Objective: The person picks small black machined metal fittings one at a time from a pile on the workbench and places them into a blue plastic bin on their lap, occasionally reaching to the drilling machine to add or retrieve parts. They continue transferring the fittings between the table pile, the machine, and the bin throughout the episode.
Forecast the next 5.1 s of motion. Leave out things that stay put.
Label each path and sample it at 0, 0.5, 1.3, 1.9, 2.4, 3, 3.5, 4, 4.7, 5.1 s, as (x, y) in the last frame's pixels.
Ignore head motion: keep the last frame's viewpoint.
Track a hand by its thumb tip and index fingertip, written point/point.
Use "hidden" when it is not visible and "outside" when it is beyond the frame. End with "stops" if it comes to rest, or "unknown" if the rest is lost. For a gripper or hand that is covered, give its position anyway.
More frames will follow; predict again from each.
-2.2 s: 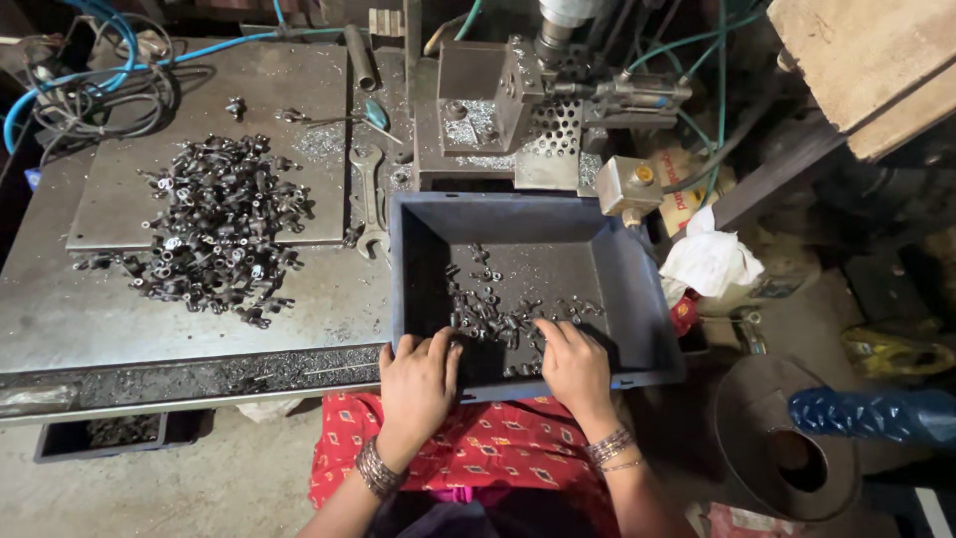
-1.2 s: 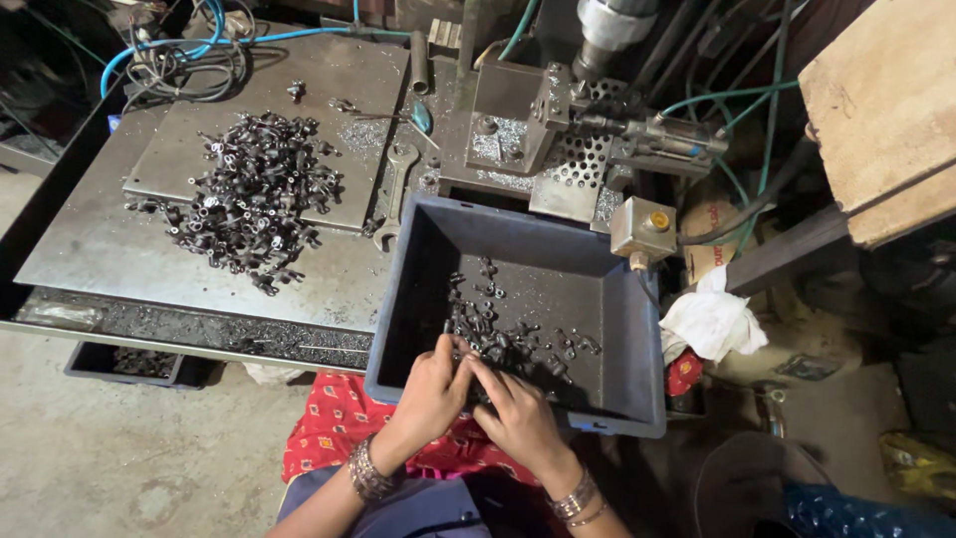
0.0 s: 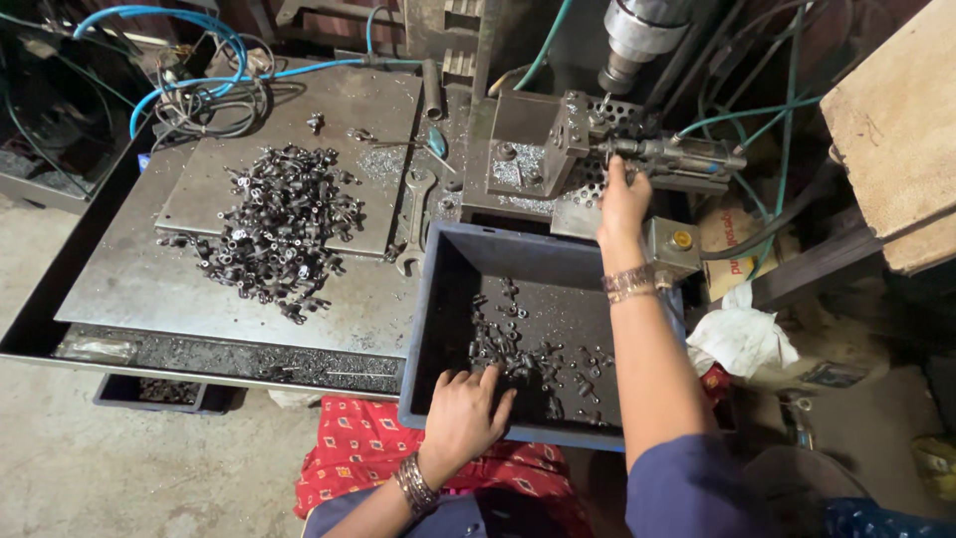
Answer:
small black metal fittings: (617, 169) (594, 234) hidden hidden hidden hidden hidden hidden hidden hidden
small black metal fittings: hidden hidden hidden hidden hidden hidden hidden hidden (409, 293) (491, 344)
left hand: (511, 392)/(496, 369) (508, 390)/(494, 369) (507, 391)/(492, 367) (511, 391)/(497, 375) (514, 391)/(499, 381) (517, 393)/(518, 372) (349, 307)/(310, 289) (332, 270)/(309, 249) (387, 276)/(414, 265) (474, 336)/(514, 347)
right hand: (617, 155)/(612, 171) (599, 216)/(597, 209) (607, 181)/(625, 158) (686, 250)/(676, 229) (535, 504)/(491, 471) outside (549, 369)/(550, 344) (553, 367)/(552, 355) (539, 373)/(541, 361) (498, 385)/(484, 353)

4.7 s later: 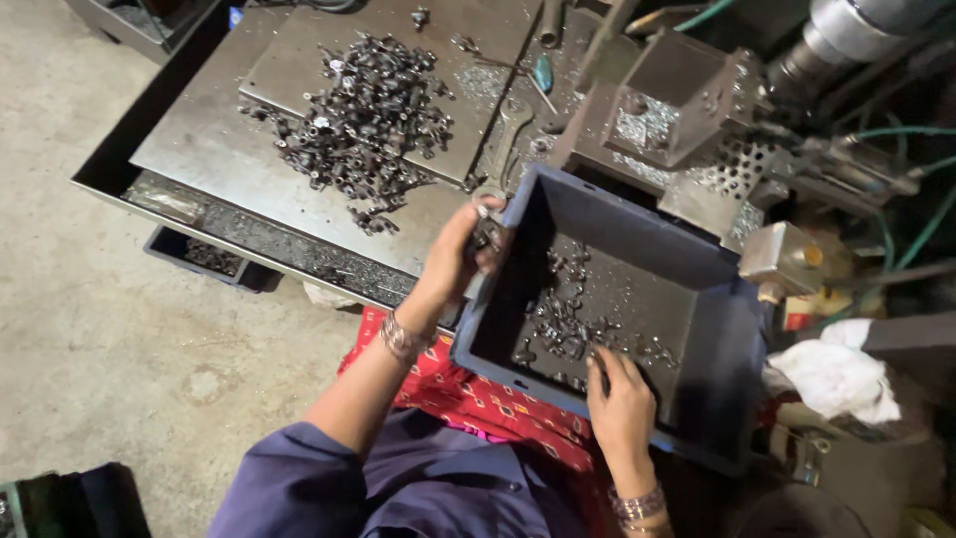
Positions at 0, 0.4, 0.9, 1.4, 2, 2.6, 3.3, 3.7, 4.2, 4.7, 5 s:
small black metal fittings: (484, 236) (549, 313) (565, 328) (574, 353) (689, 244) (722, 149) (730, 175) (734, 134) hidden hidden hidden
left hand: (468, 212)/(497, 209) (536, 300)/(571, 323) (570, 341)/(549, 300) (586, 363)/(556, 298) (562, 351)/(561, 313) (562, 350)/(559, 321) (565, 352)/(559, 321) (564, 351)/(559, 319) (564, 352)/(560, 320) (566, 359)/(561, 322) (568, 355)/(561, 314)
right hand: (592, 359)/(597, 346) (554, 359)/(551, 323) (567, 350)/(572, 331) (563, 355)/(571, 343) (712, 229)/(695, 234) (748, 111)/(736, 126) (732, 175)/(739, 155) (754, 112)/(746, 113) (787, 261)/(803, 236) (799, 287)/(797, 258) (774, 300)/(794, 261)

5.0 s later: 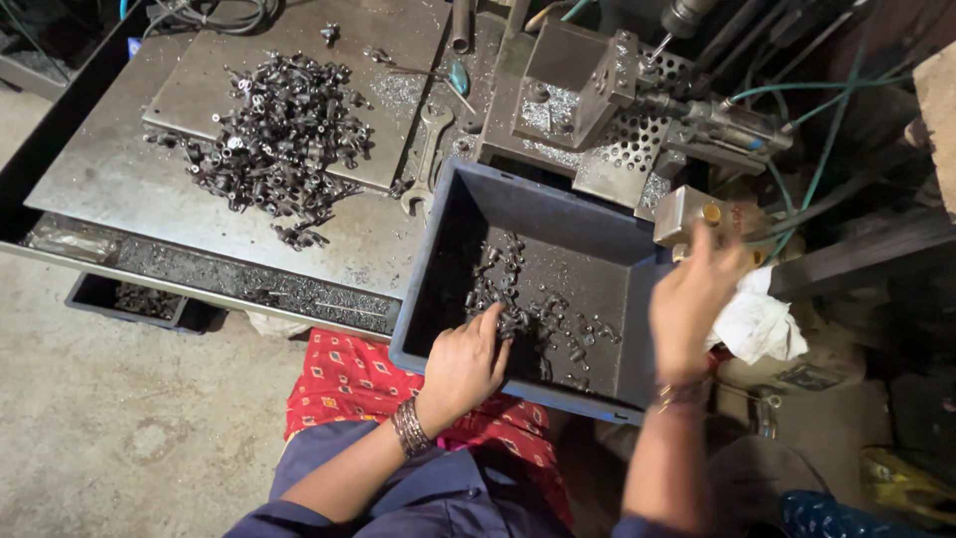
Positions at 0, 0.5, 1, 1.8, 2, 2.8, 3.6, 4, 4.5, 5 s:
small black metal fittings: hidden hidden hidden (309, 224) (335, 221) (490, 311) (489, 313) (488, 313) (494, 324) (590, 260)
left hand: (509, 340)/(496, 301) (510, 352)/(494, 296) (417, 269)/(405, 247) (311, 243)/(315, 218) (349, 222)/(340, 206) (486, 316)/(484, 296) (487, 317)/(488, 301) (487, 316)/(486, 298) (491, 333)/(492, 314) (489, 330)/(491, 309)
right hand: (690, 257)/(700, 218) (508, 346)/(510, 340) (556, 325)/(551, 307) (527, 333)/(531, 316) (511, 335)/(523, 327) (505, 340)/(511, 325) (495, 346)/(501, 332) (494, 345)/(500, 333) (498, 347)/(505, 334) (612, 248)/(598, 252)

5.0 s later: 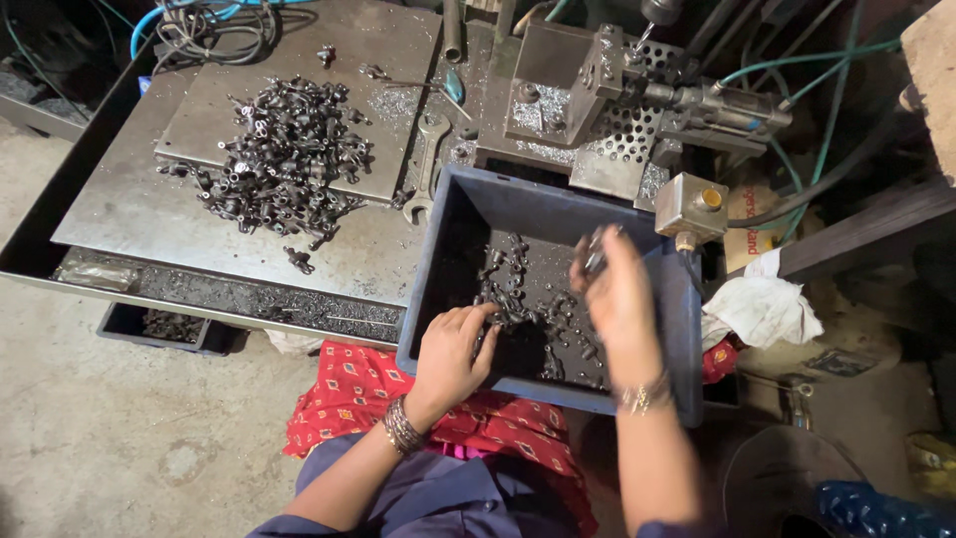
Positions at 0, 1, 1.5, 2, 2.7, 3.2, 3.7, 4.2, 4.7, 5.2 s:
small black metal fittings: (593, 254) (629, 152) (646, 105) hidden hidden hidden hidden hidden hidden hidden
handful of black metal fittings: hidden hidden hidden hidden hidden hidden hidden hidden (330, 234) (312, 211)
small black metal fittings: hidden hidden hidden hidden hidden hidden (534, 323) (527, 324) (524, 322) (513, 328)
left hand: (494, 330)/(495, 309) (491, 320)/(487, 300) (492, 320)/(490, 302) (490, 321)/(487, 303) (493, 326)/(491, 306) (502, 336)/(486, 287) (489, 325)/(474, 291) (321, 246)/(291, 229) (336, 231)/(323, 220) (322, 185)/(321, 192)
right hand: (614, 241)/(601, 245) (623, 153)/(629, 174) (651, 94)/(662, 84) (640, 104)/(651, 94) (722, 223)/(707, 197) (521, 314)/(518, 297) (520, 327)/(525, 321) (514, 326)/(517, 310) (512, 325)/(515, 308) (506, 330)/(507, 313)

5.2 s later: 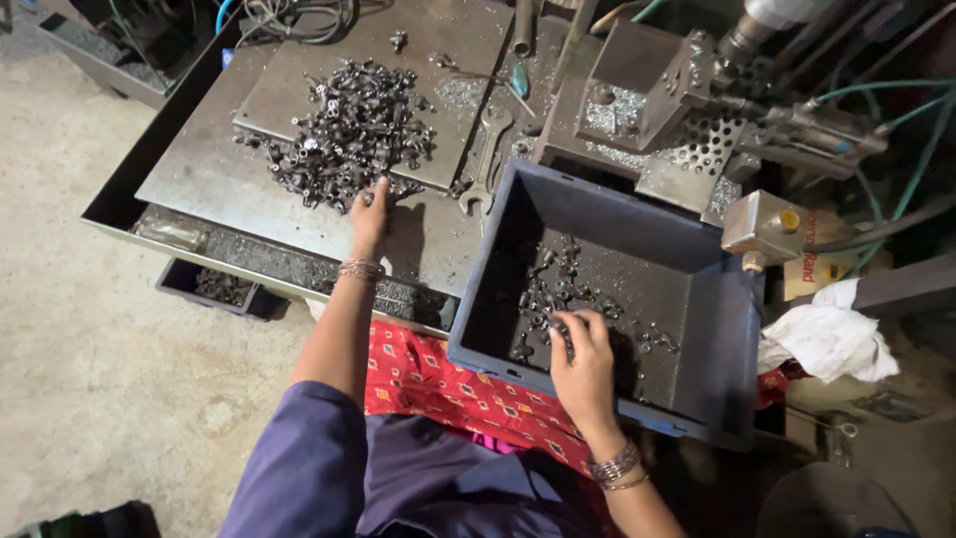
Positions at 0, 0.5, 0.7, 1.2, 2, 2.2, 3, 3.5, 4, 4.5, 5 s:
handful of black metal fittings: (373, 194) (403, 193) (417, 200) (471, 268) (540, 328) (542, 330) (543, 320) (545, 321) stops
small black metal fittings: (563, 330) (559, 327) (559, 324) (577, 324) (591, 328) (592, 327) (710, 133) (700, 147) (729, 112) hidden hidden
left hand: (386, 169)/(383, 176) (414, 206)/(425, 191) (425, 196)/(421, 177) (482, 249)/(492, 239) (538, 351)/(538, 321) (540, 350)/(534, 327) (543, 338)/(537, 313) stops
right hand: (555, 331)/(559, 315) (552, 330)/(554, 315) (554, 330)/(557, 312) (581, 322)/(572, 305) (604, 313)/(591, 315) (605, 313)/(592, 316) (733, 79)/(709, 109) (717, 126)/(712, 151) (731, 95)/(752, 91) (772, 191)/(791, 162) (787, 253)/(782, 220)

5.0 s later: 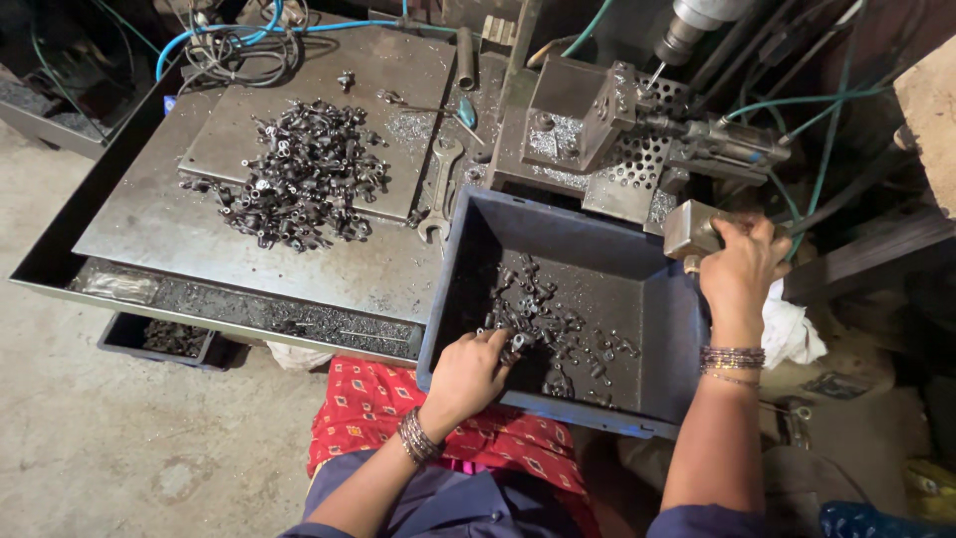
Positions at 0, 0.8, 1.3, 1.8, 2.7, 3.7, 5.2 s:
left hand: (512, 360)/(507, 335) (519, 339)/(496, 326) (515, 336)/(493, 332) (516, 347)/(499, 342) (515, 347)/(498, 341) (513, 349)/(497, 342) (512, 340)/(495, 331)
right hand: (721, 254)/(714, 224) (514, 366)/(515, 343) (519, 361)/(515, 342) (518, 365)/(513, 344) (516, 364)/(514, 342) (515, 364)/(514, 343) (616, 215)/(611, 219)

